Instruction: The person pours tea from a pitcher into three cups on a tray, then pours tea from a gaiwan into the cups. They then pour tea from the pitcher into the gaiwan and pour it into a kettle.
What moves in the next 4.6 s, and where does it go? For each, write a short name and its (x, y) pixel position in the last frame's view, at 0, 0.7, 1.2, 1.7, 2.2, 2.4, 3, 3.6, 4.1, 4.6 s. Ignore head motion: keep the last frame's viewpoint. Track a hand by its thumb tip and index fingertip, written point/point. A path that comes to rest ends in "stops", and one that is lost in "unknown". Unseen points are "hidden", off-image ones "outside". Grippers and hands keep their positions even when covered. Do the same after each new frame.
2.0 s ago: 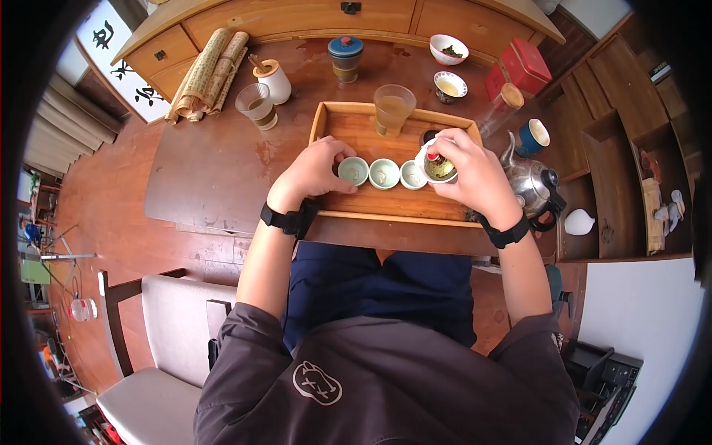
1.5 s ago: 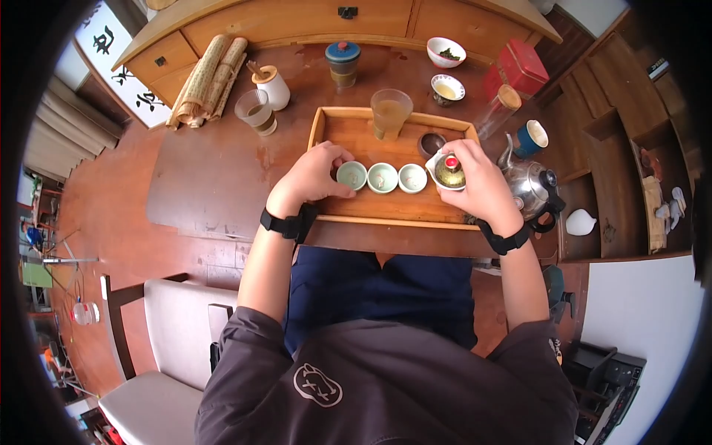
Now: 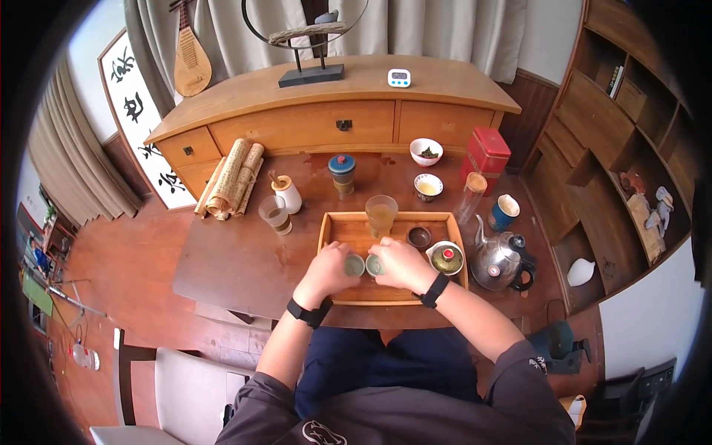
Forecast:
small celadon teacup: (353, 265) (296, 260) (296, 267) stops
small celadon teacup: (375, 265) (404, 192) (394, 198) stops
small celadon teacup: (402, 266) (402, 266) (402, 266) (402, 266) (402, 266) (404, 266) (367, 216) (380, 198) (380, 264) (376, 269)
left hand: (356, 279)/(352, 257) (302, 273)/(293, 253) (302, 279)/(295, 257) (324, 274)/(312, 244) (403, 283)/(401, 252) (405, 283)/(404, 255) (374, 231)/(367, 208) (381, 213)/(385, 183) (379, 276)/(384, 253) (372, 281)/(376, 252)
right hand: (380, 277)/(374, 257) (406, 200)/(403, 182) (403, 203)/(391, 192) (418, 216)/(419, 206) (432, 273)/(438, 239) stops

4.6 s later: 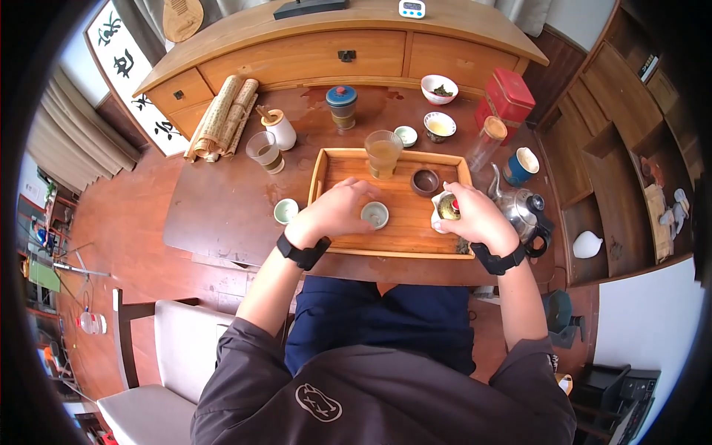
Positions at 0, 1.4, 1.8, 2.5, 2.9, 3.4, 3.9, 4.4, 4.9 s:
small celadon teacup: (286, 210) (305, 161) (371, 132) (342, 210) stops
small celadon teacup: (405, 137) (411, 124) (397, 130) (403, 213) (397, 213) (403, 211) stops
white gaiwan with red-knobbed lid: (448, 209) (448, 209) (448, 209) (448, 209) (448, 209) (448, 209) (451, 209) (410, 200) (375, 198)
left hand: (368, 229)/(375, 196) (310, 176)/(305, 150) (365, 146)/(374, 117) (342, 226)/(342, 201) (349, 230)/(348, 200) (351, 228)/(345, 193) (349, 225)/(344, 198) (344, 230)/(345, 201) (343, 230)/(344, 201)
right hand: (439, 227)/(447, 191) (408, 136)/(413, 117) (401, 145)/(391, 114) (409, 223)/(407, 207) (403, 213)/(400, 209) (426, 218)/(434, 180) (437, 220)/(460, 195) (400, 217)/(411, 187) (374, 216)/(374, 186)

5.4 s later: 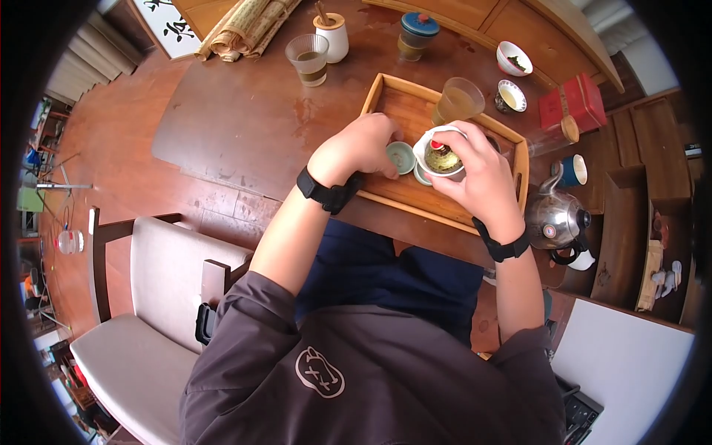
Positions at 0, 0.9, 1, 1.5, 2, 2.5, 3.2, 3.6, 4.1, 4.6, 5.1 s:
small celadon teacup: (399, 158) (399, 158) (399, 158) (399, 158) (399, 158) (399, 158) (399, 158) (398, 158) (400, 158) (361, 123) (322, 128)
small celadon teacup: (422, 175) (422, 175) (422, 175) (422, 175) (422, 175) (422, 175) (422, 175) (422, 175) (423, 168) (491, 139) (473, 89)
white gaiwan with red-knobbed lid: (441, 154) (463, 159) (466, 161) (474, 165) (493, 174) (509, 177) (518, 190) stops
left hand: (391, 176)/(395, 143) (390, 179)/(396, 146) (391, 177)/(397, 148) (392, 178)/(397, 149) (392, 177)/(397, 149) (393, 179)/(398, 149) (392, 180)/(396, 148) (396, 181)/(399, 145) (394, 181)/(401, 145) (363, 148)/(362, 112) (324, 146)/(321, 116)
right hand: (433, 172)/(438, 140) (449, 178)/(459, 143) (453, 181)/(461, 147) (462, 185)/(470, 151) (482, 190)/(491, 158) (494, 190)/(513, 156) (503, 198)/(529, 165) (442, 187)/(451, 152) (425, 184)/(426, 156) (491, 156)/(496, 130) (475, 98)/(476, 82)

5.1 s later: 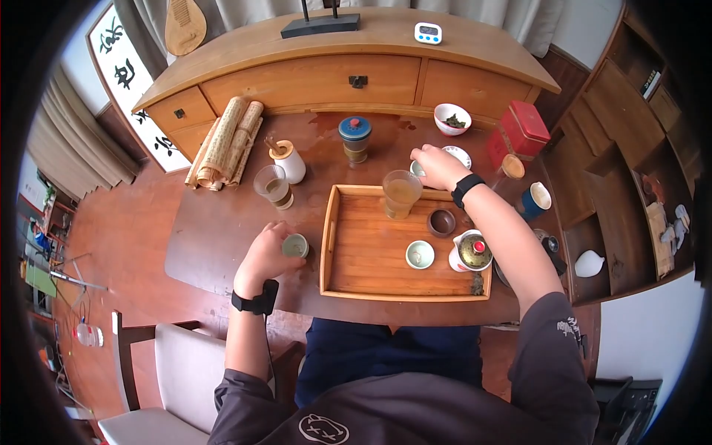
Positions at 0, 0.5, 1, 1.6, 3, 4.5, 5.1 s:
small celadon teacup: (419, 255) (419, 255) (419, 255) (420, 252) (408, 241) (398, 254) (398, 254)
left hand: (299, 262)/(293, 237) (302, 262)/(294, 233) (396, 273)/(391, 238) (419, 270)/(417, 240) (406, 259)/(410, 229) (300, 264)/(296, 231) (301, 262)/(297, 234)
right hand: (421, 177)/(417, 161) (420, 172)/(415, 159) (461, 269)/(477, 240) (459, 272)/(471, 241) (459, 272)/(472, 244) (438, 191)/(438, 171) (417, 173)/(408, 162)

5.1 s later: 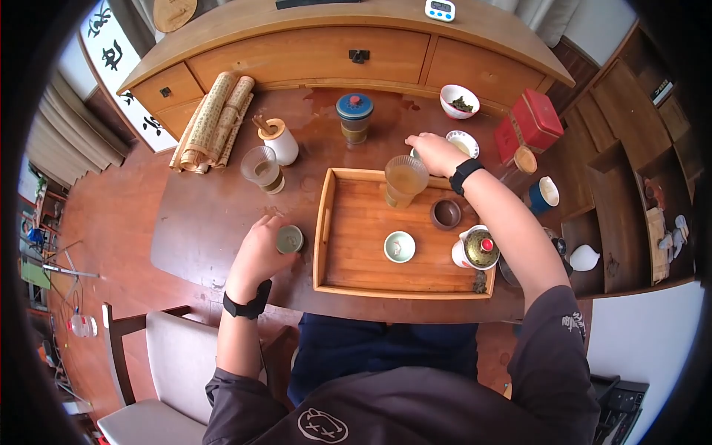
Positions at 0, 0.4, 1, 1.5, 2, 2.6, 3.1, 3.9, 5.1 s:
small celadon teacup: (288, 239) (320, 185) (399, 162) (369, 207) (361, 243) stops
small celadon teacup: (416, 154) (442, 155) (425, 164) (438, 209) (425, 248) stops
white gaiwan with red-knobbed lid: (478, 248) (478, 248) (478, 248) (478, 248) (478, 248) (478, 248) (480, 249) (431, 239) (418, 241)
left hand: (292, 255)/(288, 224) (326, 203)/(321, 169) (393, 181)/(408, 144) (368, 220)/(371, 182) (358, 262)/(361, 229) (369, 268)/(364, 226) (368, 240)/(348, 220) (353, 230)/(347, 221) (352, 230)/(348, 220)
right hand: (420, 158)/(411, 145) (437, 169)/(432, 132) (429, 178)/(417, 136) (436, 226)/(439, 185) (431, 258)/(424, 235) (434, 265)/(440, 229) (461, 261)/(494, 229) (417, 258)/(432, 224) (412, 258)/(414, 224)

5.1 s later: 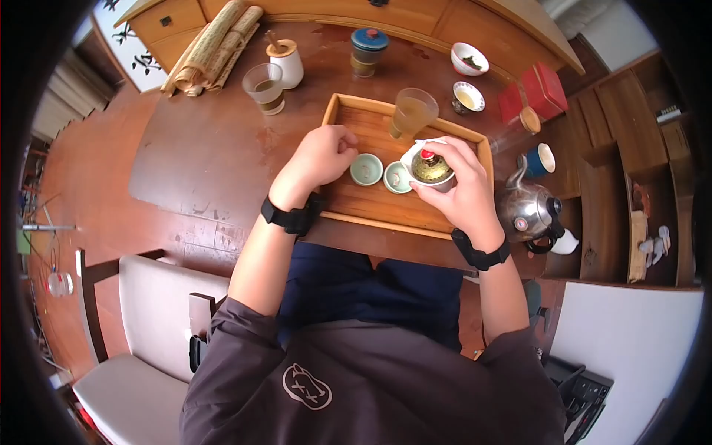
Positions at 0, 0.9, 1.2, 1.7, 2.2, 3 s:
white gaiwan with red-knobbed lid: (429, 165) (490, 185) (481, 185) (477, 176) (487, 182) (501, 187)
right hand: (420, 183)/(426, 147) (436, 190)/(447, 155) (433, 191)/(442, 155) (433, 187)/(437, 152) (445, 191)/(450, 155) (458, 195)/(466, 163)

